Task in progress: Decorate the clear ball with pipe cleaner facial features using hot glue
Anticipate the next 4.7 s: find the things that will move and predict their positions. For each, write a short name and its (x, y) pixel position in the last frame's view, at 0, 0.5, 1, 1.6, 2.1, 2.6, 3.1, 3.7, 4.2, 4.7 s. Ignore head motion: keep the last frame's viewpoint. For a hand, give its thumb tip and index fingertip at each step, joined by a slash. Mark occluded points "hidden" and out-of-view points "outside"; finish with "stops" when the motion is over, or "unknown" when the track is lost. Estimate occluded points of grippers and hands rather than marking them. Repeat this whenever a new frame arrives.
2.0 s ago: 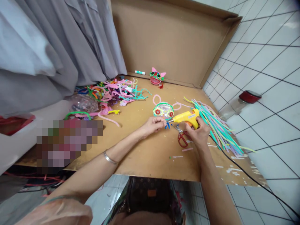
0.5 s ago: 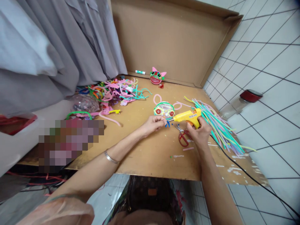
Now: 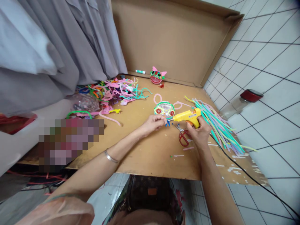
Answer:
yellow hot glue gun: (190, 116) (191, 115) (194, 121) (196, 124) stops
small blue and pink pipe cleaner nose: (167, 123) (167, 122) (168, 120) (165, 114) (167, 113) (167, 113) (169, 115) (166, 116) stops
left hand: (166, 123)/(164, 125) (167, 123)/(164, 125) (168, 120)/(166, 122) (163, 115)/(163, 117) (163, 116)/(168, 118) (162, 115)/(167, 116) (157, 106)/(148, 97) (161, 106)/(160, 99) (163, 110)/(162, 103) (165, 114)/(163, 103)
right hand: (189, 123)/(193, 124) (190, 122)/(193, 123) (191, 123)/(198, 123) (165, 117)/(164, 117) (167, 115)/(167, 117) (169, 113)/(169, 115) (170, 116)/(169, 118) stops

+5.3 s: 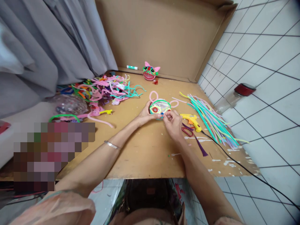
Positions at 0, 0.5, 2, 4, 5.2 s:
right hand: (164, 115)/(163, 118) (164, 116)/(164, 118) (162, 114)/(173, 102) (163, 114)/(170, 103) (162, 115)/(170, 103)

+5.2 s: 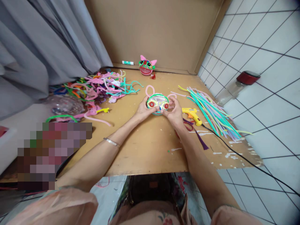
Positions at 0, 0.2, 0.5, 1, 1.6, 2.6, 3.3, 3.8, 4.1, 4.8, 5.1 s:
right hand: (161, 111)/(168, 98) (161, 110)/(168, 98) (161, 111)/(169, 98) (160, 107)/(170, 97) (160, 109)/(169, 97) (160, 109)/(168, 95) (161, 109)/(159, 108) (161, 109)/(160, 107) (161, 108)/(163, 101) (161, 108)/(176, 91) (159, 110)/(180, 94)

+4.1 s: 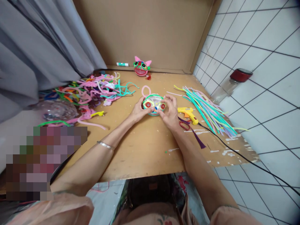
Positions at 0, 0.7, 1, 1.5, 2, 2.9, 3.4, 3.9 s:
right hand: (156, 109)/(159, 102) (156, 109)/(170, 91) (155, 110)/(175, 94) (154, 110)/(174, 95) (154, 111)/(172, 95) (155, 111)/(172, 92) stops

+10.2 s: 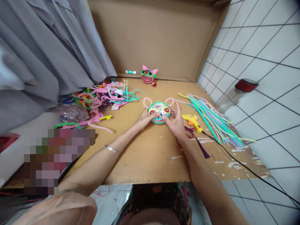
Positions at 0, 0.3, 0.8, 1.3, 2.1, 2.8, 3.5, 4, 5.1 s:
yellow hot glue gun: (193, 121) (193, 121) (193, 121) (193, 121) (193, 121) (193, 121) (193, 121) (193, 121) (198, 110)
left hand: (161, 113)/(159, 107) (160, 111)/(158, 109) (159, 111)/(158, 110) (160, 112)/(158, 108) (161, 113)/(155, 105) (159, 112)/(153, 106) stops
right hand: (162, 116)/(174, 101) (172, 112)/(171, 115) (161, 120)/(156, 118) (164, 117)/(162, 116) (163, 116)/(162, 118) (163, 119)/(161, 121) (162, 118)/(161, 121) (179, 121)/(176, 118) (190, 113)/(201, 114)

